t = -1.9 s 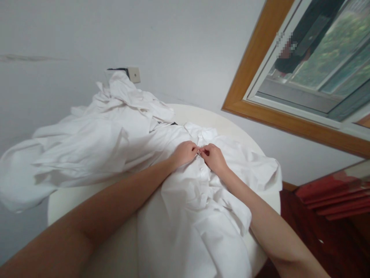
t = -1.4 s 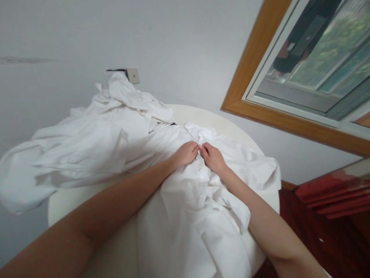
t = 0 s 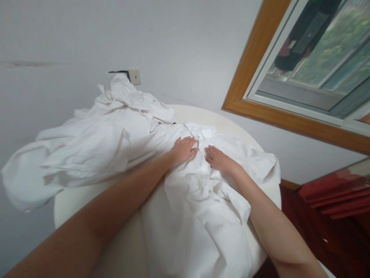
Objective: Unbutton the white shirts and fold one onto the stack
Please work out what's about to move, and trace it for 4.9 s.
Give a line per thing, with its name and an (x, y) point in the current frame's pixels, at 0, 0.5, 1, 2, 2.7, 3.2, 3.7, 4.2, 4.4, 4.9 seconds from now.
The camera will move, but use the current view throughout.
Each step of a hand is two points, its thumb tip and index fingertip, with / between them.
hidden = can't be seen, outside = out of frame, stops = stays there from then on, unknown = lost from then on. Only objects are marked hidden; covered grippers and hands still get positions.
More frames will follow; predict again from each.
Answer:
left hand: (197, 149)/(197, 142) (197, 147)/(198, 139) (197, 146)/(197, 143) (202, 167)/(198, 165) (210, 172)/(200, 170) (210, 180)/(202, 172) (205, 170)/(201, 168) (204, 168)/(198, 171) (205, 165)/(200, 169) (205, 168)/(201, 170)
right hand: (205, 157)/(204, 150) (209, 153)/(205, 144) (210, 151)/(207, 145) (209, 156)/(217, 163) (215, 166)/(219, 168) (208, 165)/(213, 161) (209, 171)/(210, 167) stops

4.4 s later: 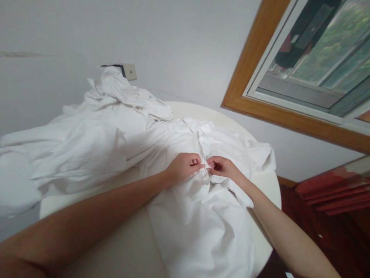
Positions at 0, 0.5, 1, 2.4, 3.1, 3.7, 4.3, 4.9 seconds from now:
right hand: (208, 170)/(206, 167) (209, 170)/(207, 166) (207, 173)/(204, 169) (209, 170)/(202, 170) (205, 170)/(204, 170) (204, 170)/(204, 170) (203, 164)/(203, 168) (204, 165)/(207, 171)

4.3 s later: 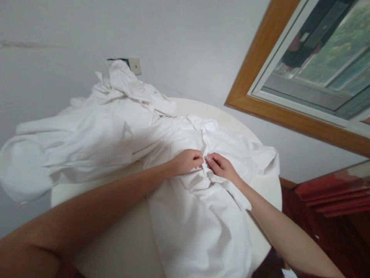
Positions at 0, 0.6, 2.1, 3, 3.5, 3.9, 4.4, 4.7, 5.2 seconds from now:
white button-up shirt: (204, 187) (205, 187) (205, 178) stops
left hand: (203, 161)/(199, 167) (206, 162)/(201, 167) (200, 143)/(199, 144) (203, 168)/(200, 165) (204, 152)/(202, 155) (212, 156)/(207, 159) (212, 161)/(210, 162) (211, 159)/(211, 161) (211, 156)/(206, 160)
right hand: (207, 160)/(206, 164) (207, 161)/(210, 168) (213, 156)/(211, 159) (211, 159)/(214, 164) (213, 156)/(218, 164) (215, 152)/(216, 160) (213, 153)/(217, 164) (213, 153)/(219, 164) (213, 155)/(215, 164)

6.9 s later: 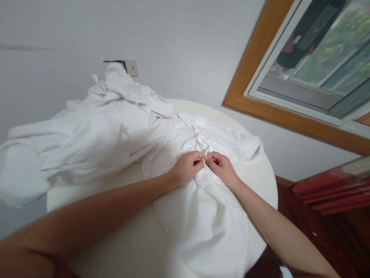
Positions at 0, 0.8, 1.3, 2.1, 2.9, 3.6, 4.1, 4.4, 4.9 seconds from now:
white button-up shirt: (202, 179) (203, 179) (204, 179) (207, 165) (212, 157) (210, 168) (222, 167) (213, 172) (208, 167)
left hand: (204, 161)/(207, 162) (205, 162)/(205, 163) (199, 177)/(188, 174) (196, 144)/(200, 140) (199, 166)/(202, 172) (194, 224)/(202, 193) (176, 169)/(188, 166) (176, 161)/(184, 163) (195, 152)/(191, 157)
right hand: (206, 159)/(206, 164) (206, 160)/(208, 166) (212, 153)/(207, 157) unknown

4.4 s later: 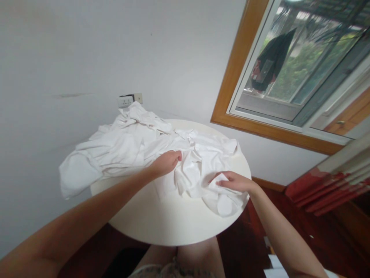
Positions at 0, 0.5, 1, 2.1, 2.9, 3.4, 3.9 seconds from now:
white button-up shirt: (199, 165) (198, 165) (193, 159) stops
left hand: (175, 161)/(181, 163) (188, 155)/(186, 159) (181, 152)/(183, 149) (189, 161)/(189, 158) (187, 161)/(188, 160) (186, 163)/(186, 164) (189, 160)/(187, 161)
right hand: (219, 182)/(216, 184) (201, 170)/(203, 172) (201, 152)/(200, 155) (197, 159)/(198, 165) (196, 163)/(193, 163) (194, 169)/(190, 170) (196, 166)/(202, 166)

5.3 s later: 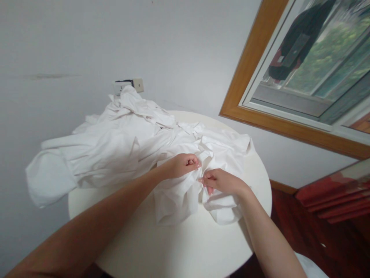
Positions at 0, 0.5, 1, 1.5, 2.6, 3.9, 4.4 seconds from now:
right hand: (202, 183)/(208, 191) (206, 186)/(207, 189) (208, 166)/(209, 166) (207, 169)/(205, 169) (201, 164)/(203, 168) stops

